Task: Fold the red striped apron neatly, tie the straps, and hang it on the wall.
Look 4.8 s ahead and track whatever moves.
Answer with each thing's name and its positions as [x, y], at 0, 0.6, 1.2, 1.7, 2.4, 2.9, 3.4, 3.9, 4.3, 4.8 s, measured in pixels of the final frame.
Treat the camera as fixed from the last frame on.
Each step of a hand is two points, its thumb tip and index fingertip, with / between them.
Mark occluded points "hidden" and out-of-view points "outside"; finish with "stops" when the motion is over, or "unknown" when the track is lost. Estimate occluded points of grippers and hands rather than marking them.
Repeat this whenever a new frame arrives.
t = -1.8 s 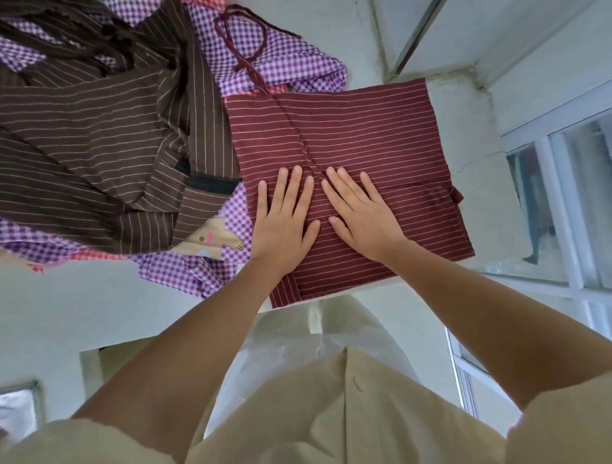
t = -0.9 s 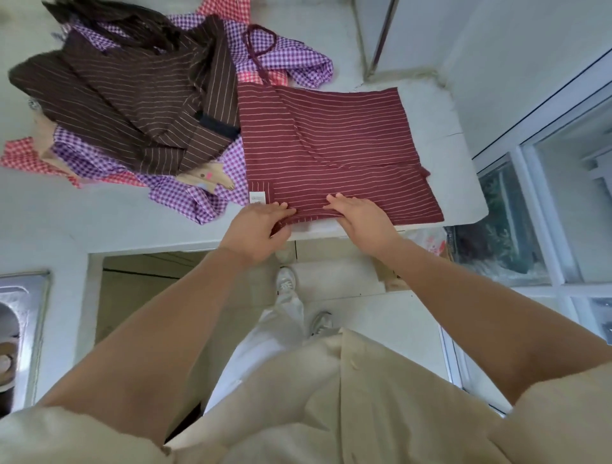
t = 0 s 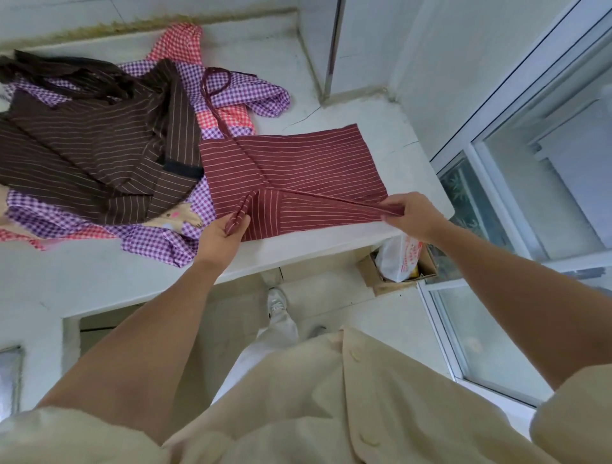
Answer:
red striped apron: [296, 182] [298, 191] [302, 196] [297, 198] [301, 194] [301, 194] [301, 194] [304, 203] [320, 228] [348, 307]
left hand: [248, 217]/[244, 232] [247, 238]/[235, 224] [220, 207]/[216, 215] [217, 207]/[216, 221] [291, 209]/[282, 184] [288, 213]/[279, 185] [286, 214]/[278, 186] [277, 230]/[245, 223] [277, 252]/[289, 268] [331, 339]/[330, 340]
right hand: [383, 218]/[376, 211] [376, 188]/[375, 188] [381, 177]/[380, 189] [373, 177]/[380, 186] [300, 200]/[302, 181] [306, 189]/[311, 166] [339, 188]/[349, 168] [301, 191]/[300, 173] [310, 215]/[306, 214] [364, 299]/[348, 294]

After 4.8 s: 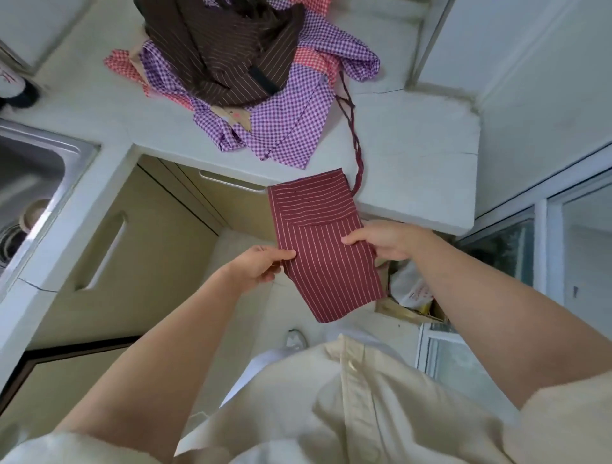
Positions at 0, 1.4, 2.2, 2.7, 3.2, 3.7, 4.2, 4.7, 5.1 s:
red striped apron: [323, 244] [381, 157] [384, 148] [384, 149] [380, 148] [380, 148] [386, 139] [379, 140] [387, 145]
left hand: [295, 258]/[294, 260] [345, 171]/[335, 176] [352, 159]/[345, 164] [373, 153]/[375, 132] [385, 164]/[379, 143] [361, 172]/[362, 155] [367, 128]/[359, 135] [361, 124]/[347, 117] [393, 135]/[378, 116]
right hand: [340, 244]/[331, 238] [400, 169]/[403, 180] [418, 152]/[420, 156] [413, 156]/[417, 159] [387, 161]/[389, 143] [386, 160]/[391, 141] [411, 142]/[410, 151] [408, 130]/[419, 139] [405, 133]/[414, 136]

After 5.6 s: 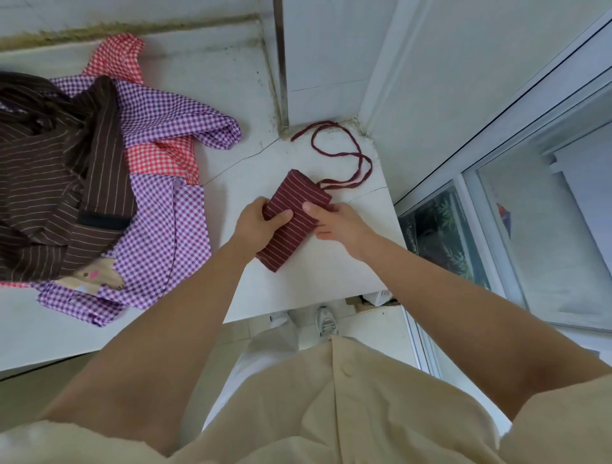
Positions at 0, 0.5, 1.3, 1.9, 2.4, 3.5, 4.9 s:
red striped apron: [292, 220] [298, 237] [296, 257] [294, 376] outside [285, 383] [305, 253]
left hand: [293, 209]/[278, 212] [302, 221]/[304, 216] [293, 249]/[302, 237] [297, 384]/[304, 360] outside [283, 381]/[272, 364] [300, 265]/[293, 279]
right hand: [303, 207]/[306, 209] [329, 210]/[326, 198] [348, 236]/[352, 254] [382, 318]/[368, 304] [297, 441]/[285, 453] [295, 387]/[286, 365] [295, 226]/[294, 230]

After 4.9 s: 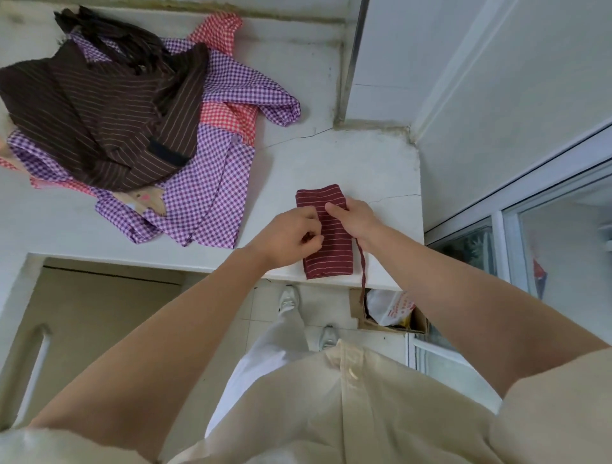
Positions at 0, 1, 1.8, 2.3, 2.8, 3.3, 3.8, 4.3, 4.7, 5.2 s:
red striped apron: [326, 232] [324, 219] [324, 223] [325, 223] [323, 222] [322, 221] [323, 222] [324, 224] [320, 222] [320, 214]
left hand: [319, 235]/[310, 245] [333, 227]/[339, 212] [331, 213]/[336, 210] [323, 212]/[324, 209] [321, 210]/[322, 208] [323, 214]/[323, 208] [324, 217]/[325, 211] [324, 221]/[325, 214] [317, 213]/[318, 209] [281, 202]/[296, 209]
right hand: [325, 203]/[323, 208] [349, 226]/[356, 228] [339, 207]/[332, 198] [353, 198]/[354, 198] [331, 219]/[334, 217] [328, 207]/[332, 205] [373, 175]/[386, 160] [344, 198]/[338, 190] [365, 210]/[362, 215] [330, 196]/[325, 200]

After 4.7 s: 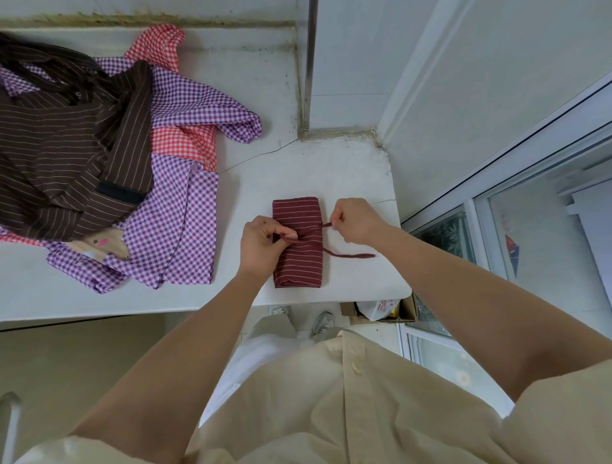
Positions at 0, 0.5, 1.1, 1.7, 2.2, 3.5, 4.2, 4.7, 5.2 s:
red striped apron: [298, 243] [296, 236] [299, 235] [305, 231] [302, 233] [301, 232] [299, 229] stops
left hand: [294, 235]/[294, 231] [254, 229]/[271, 234] [250, 210]/[248, 232] [297, 205]/[296, 216] [297, 212]/[309, 210] [310, 216]/[306, 226] [304, 224]/[305, 219] [303, 224]/[304, 221] [304, 220]/[299, 223]
right hand: [342, 223]/[340, 229] [304, 217]/[300, 220] [338, 245]/[308, 241] [323, 248]/[307, 234] [320, 250]/[292, 221] [315, 224]/[319, 229] [310, 228]/[312, 227] [321, 217]/[331, 226] [321, 232]/[330, 231]

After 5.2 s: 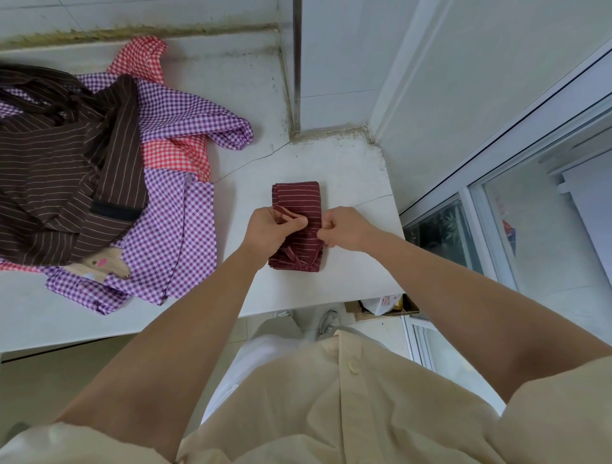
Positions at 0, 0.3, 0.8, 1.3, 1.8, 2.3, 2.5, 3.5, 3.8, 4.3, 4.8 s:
red striped apron: [296, 230] [298, 229] [297, 227] [296, 228] [296, 226] [294, 225] [296, 226] [295, 226] [302, 223] [351, 223] [367, 228]
left hand: [304, 223]/[299, 226] [311, 222]/[304, 226] [310, 222]/[306, 230] [304, 220]/[303, 224] [305, 231]/[303, 230] [301, 231]/[297, 228] [297, 231]/[295, 226] [292, 236]/[289, 237] [296, 218]/[294, 230] [334, 186]/[324, 188] [354, 221]/[354, 219]
right hand: [322, 234]/[331, 232] [323, 219]/[331, 228] [300, 210]/[299, 217] [307, 232]/[305, 222] [308, 225]/[313, 228] [305, 227]/[302, 227] [306, 227]/[305, 232] [319, 229]/[314, 215] [313, 236]/[303, 209] [353, 202]/[347, 201] [370, 228]/[373, 210]

